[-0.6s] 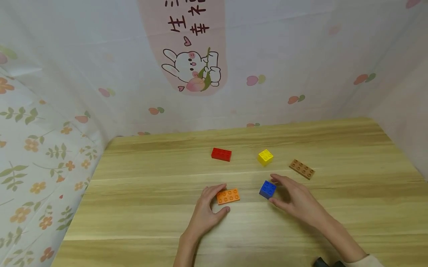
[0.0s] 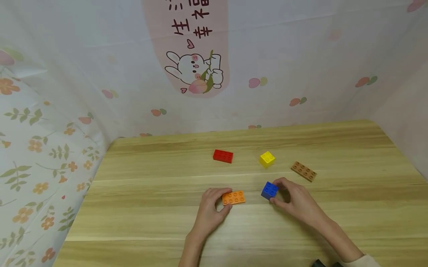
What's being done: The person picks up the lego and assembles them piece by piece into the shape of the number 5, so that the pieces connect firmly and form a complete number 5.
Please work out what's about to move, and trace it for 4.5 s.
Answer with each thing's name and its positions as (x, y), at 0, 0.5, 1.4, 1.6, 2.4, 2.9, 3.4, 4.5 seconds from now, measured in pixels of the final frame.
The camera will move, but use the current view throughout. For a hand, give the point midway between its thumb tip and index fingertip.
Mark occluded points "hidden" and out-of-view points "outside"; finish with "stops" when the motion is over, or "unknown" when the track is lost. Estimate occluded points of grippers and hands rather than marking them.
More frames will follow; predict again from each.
orange flat lego plate: (233, 198) (239, 198) (250, 201) (249, 201) (248, 200) (246, 200) (245, 199) hidden
blue square lego brick: (270, 191) (269, 191) (260, 193) (259, 193) (259, 195) stops
left hand: (234, 198) (240, 199) (251, 200) (251, 200) (253, 197) stops
right hand: (274, 194) (273, 193) (267, 194) (266, 195) (265, 197) stops

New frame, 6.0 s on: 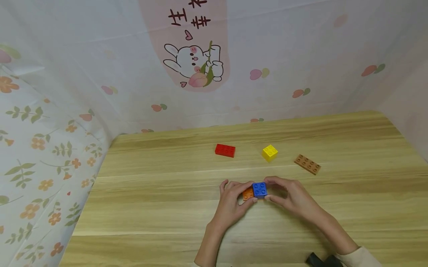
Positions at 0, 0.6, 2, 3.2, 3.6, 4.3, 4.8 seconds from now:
right hand: (267, 190) (268, 190) (268, 190) (269, 191) (268, 193) (305, 183) (293, 172)

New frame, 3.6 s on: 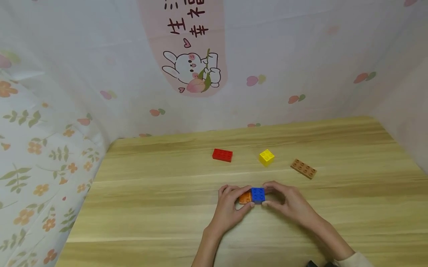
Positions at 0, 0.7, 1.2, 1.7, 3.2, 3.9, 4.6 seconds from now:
red rectangular lego brick: (223, 155) (223, 155) (223, 155) (223, 155) (224, 155) (224, 160) (233, 163)
left hand: (255, 196) (257, 198) (256, 198) (241, 184) (223, 158) (223, 163) (231, 165)
right hand: (265, 197) (301, 187) (289, 176) (289, 177) (260, 199) stops

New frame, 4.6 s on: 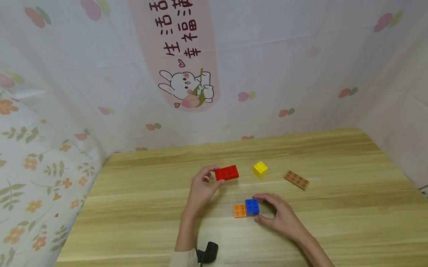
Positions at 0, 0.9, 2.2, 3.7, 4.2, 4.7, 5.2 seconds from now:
red rectangular lego brick: (227, 174) (246, 202) stops
left hand: (225, 176) (244, 205) (245, 206) stops

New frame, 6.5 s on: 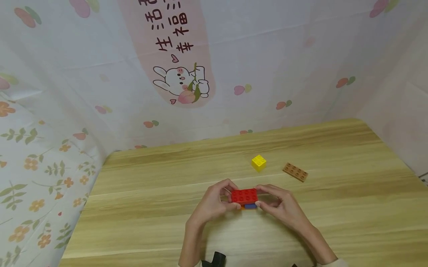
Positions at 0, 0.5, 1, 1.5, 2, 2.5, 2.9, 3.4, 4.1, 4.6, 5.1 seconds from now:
left hand: (242, 201) (241, 202) (242, 202) (242, 202) (242, 202) (242, 202) (243, 202) (245, 203) (244, 175) (254, 164) (261, 165)

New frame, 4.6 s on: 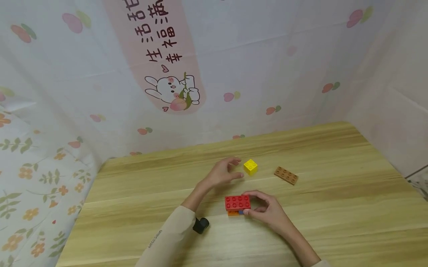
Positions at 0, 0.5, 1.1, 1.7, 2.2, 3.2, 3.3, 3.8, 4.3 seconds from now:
yellow square lego brick: (250, 167) (250, 167) (249, 166) (229, 170) (222, 180) (226, 195) stops
left hand: (245, 168) (252, 168) (251, 167) (233, 171) (225, 182) (228, 197) (228, 197) (229, 199) (230, 201)

